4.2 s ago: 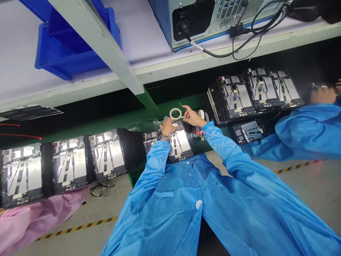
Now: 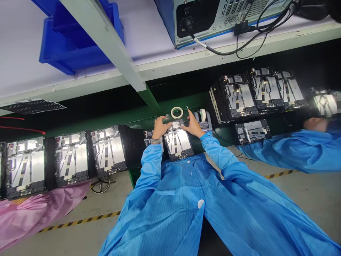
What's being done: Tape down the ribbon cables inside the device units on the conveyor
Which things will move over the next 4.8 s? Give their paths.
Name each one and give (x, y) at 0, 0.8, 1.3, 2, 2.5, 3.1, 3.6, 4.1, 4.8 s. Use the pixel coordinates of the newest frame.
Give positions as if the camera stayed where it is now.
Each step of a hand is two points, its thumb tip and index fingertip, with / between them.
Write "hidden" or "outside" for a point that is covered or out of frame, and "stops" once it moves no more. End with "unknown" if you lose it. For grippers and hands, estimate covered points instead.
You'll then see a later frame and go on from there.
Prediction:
thin pointed pick tool: (188, 110) (162, 123) (161, 123) (166, 133) (167, 132) (168, 132) (167, 131) (168, 131) hidden
left hand: (171, 124)/(167, 119) (164, 133)/(162, 130) (165, 132)/(162, 131) (164, 132)/(161, 129) (165, 132)/(161, 127) (165, 131)/(165, 129) (164, 132)/(166, 128) (165, 132)/(166, 129) (166, 146)/(163, 140)
right hand: (182, 126)/(189, 109) (168, 130)/(161, 122) (168, 129)/(159, 123) (167, 136)/(165, 132) (168, 133)/(166, 132) (170, 131)/(166, 131) (170, 136)/(165, 133) (173, 135)/(168, 135) (185, 147)/(185, 142)

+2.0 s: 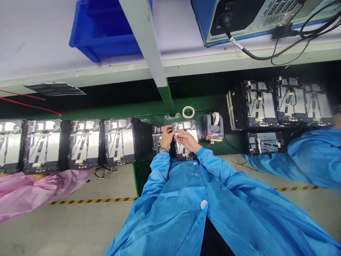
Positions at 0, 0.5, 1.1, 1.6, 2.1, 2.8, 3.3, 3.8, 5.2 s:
open device unit with silver panel and ribbon cables: (186, 139) (186, 139) (186, 139) (186, 139) (186, 139) (185, 140) (160, 142) stops
thin pointed pick tool: (178, 132) (179, 132) (179, 132) (178, 130) (179, 131) hidden hidden hidden (206, 116)
left hand: (175, 131)/(172, 127) (175, 130)/(172, 125) (175, 130)/(176, 128) (175, 130)/(176, 127) (176, 130)/(176, 128) (176, 145)/(172, 138) (153, 144)/(150, 139) unknown
right hand: (179, 136)/(176, 131) (180, 132)/(177, 131) (181, 130)/(178, 130) (181, 135)/(176, 131) (183, 135)/(178, 134) (194, 149)/(194, 143) (205, 150)/(202, 147) (216, 143)/(215, 144) (202, 129)/(208, 118)

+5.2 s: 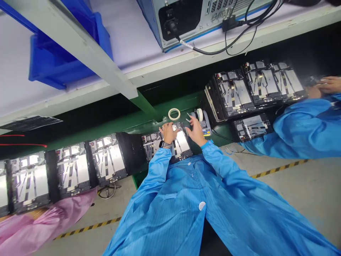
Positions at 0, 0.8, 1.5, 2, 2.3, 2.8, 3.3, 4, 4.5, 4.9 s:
thin pointed pick tool: (188, 115) (179, 112) (174, 117) (177, 111) (182, 113) (175, 126) (160, 126) (158, 128) (159, 127) (166, 137)
left hand: (178, 128)/(174, 123) (178, 128)/(174, 124) (178, 128)/(173, 124) (178, 128)/(173, 124) (177, 129)/(173, 125) (162, 124)/(161, 122) (164, 137)/(161, 135) (164, 136)/(163, 135) (165, 134)/(162, 134) (164, 134)/(161, 133)
right hand: (187, 128)/(190, 117) (182, 123)/(178, 111) (179, 129)/(172, 116) (180, 127)/(177, 111) (180, 127)/(182, 112) (175, 135)/(176, 124) (168, 133)/(160, 127) (165, 132)/(157, 129) (167, 132)/(159, 127) (167, 140)/(165, 136)

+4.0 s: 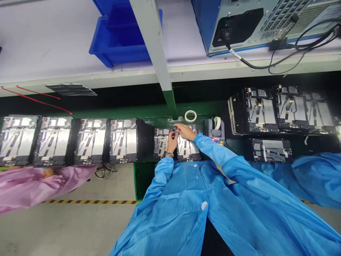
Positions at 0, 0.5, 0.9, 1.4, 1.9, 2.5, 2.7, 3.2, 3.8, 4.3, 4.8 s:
open device unit with silver panel and ribbon cables: (188, 143) (188, 143) (188, 143) (188, 143) (188, 143) (188, 143) (188, 143) (188, 143) (185, 143) (161, 144) (163, 143)
thin pointed pick tool: (175, 125) (176, 123) (181, 135) (181, 134) (180, 133) (181, 132) (182, 131) (187, 131) hidden hidden hidden
left hand: (178, 134)/(176, 132) (179, 132)/(176, 131) (178, 132)/(175, 130) (177, 133)/(173, 127) (178, 133)/(178, 131) (178, 132)/(179, 130) (178, 133)/(179, 130) (178, 132)/(178, 130) (175, 147)/(173, 142) (152, 146)/(151, 142) (155, 147)/(154, 142)
right hand: (180, 130)/(174, 125) (182, 131)/(176, 124) (182, 138)/(180, 134) (181, 134)/(179, 134) (182, 132)/(179, 133) (184, 135)/(180, 132) (185, 135)/(178, 133) (191, 133)/(186, 130) (192, 151)/(192, 144) (215, 149)/(212, 148) (214, 145)/(215, 147)

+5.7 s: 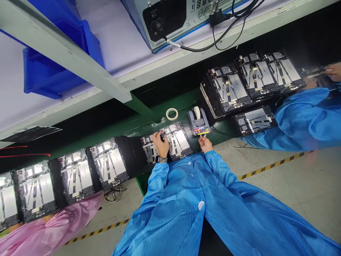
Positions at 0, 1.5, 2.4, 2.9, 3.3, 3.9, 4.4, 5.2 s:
left hand: (165, 136)/(163, 131) (177, 128)/(173, 121) stops
right hand: (199, 134)/(204, 136) (179, 126)/(173, 113) (179, 125)/(173, 114) (180, 125)/(176, 113) (180, 126)/(174, 115) (180, 125)/(174, 115) (180, 127)/(171, 118) (178, 129)/(170, 115)

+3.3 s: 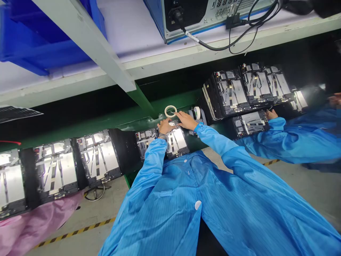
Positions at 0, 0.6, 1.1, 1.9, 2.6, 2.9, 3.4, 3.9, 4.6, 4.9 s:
thin pointed pick tool: (176, 113) (176, 113) (172, 115) (170, 114) (172, 115) (171, 116) (170, 116) (174, 106) (185, 114) (175, 123)
left hand: (177, 126)/(172, 121) (176, 127)/(172, 122) (176, 126)/(172, 122) (177, 126)/(171, 121) (176, 126)/(172, 121) (178, 126)/(172, 121) (177, 126)/(171, 121) (176, 126)/(171, 122) (178, 126)/(172, 122) (157, 128)/(156, 124)
right hand: (179, 124)/(174, 113) (180, 124)/(174, 113) (180, 125)/(171, 116) (176, 128)/(170, 113) (178, 123)/(171, 114) (177, 126)/(170, 116) (176, 127)/(169, 116) (177, 122)/(176, 107) (182, 124)/(185, 114) (174, 132)/(173, 121)

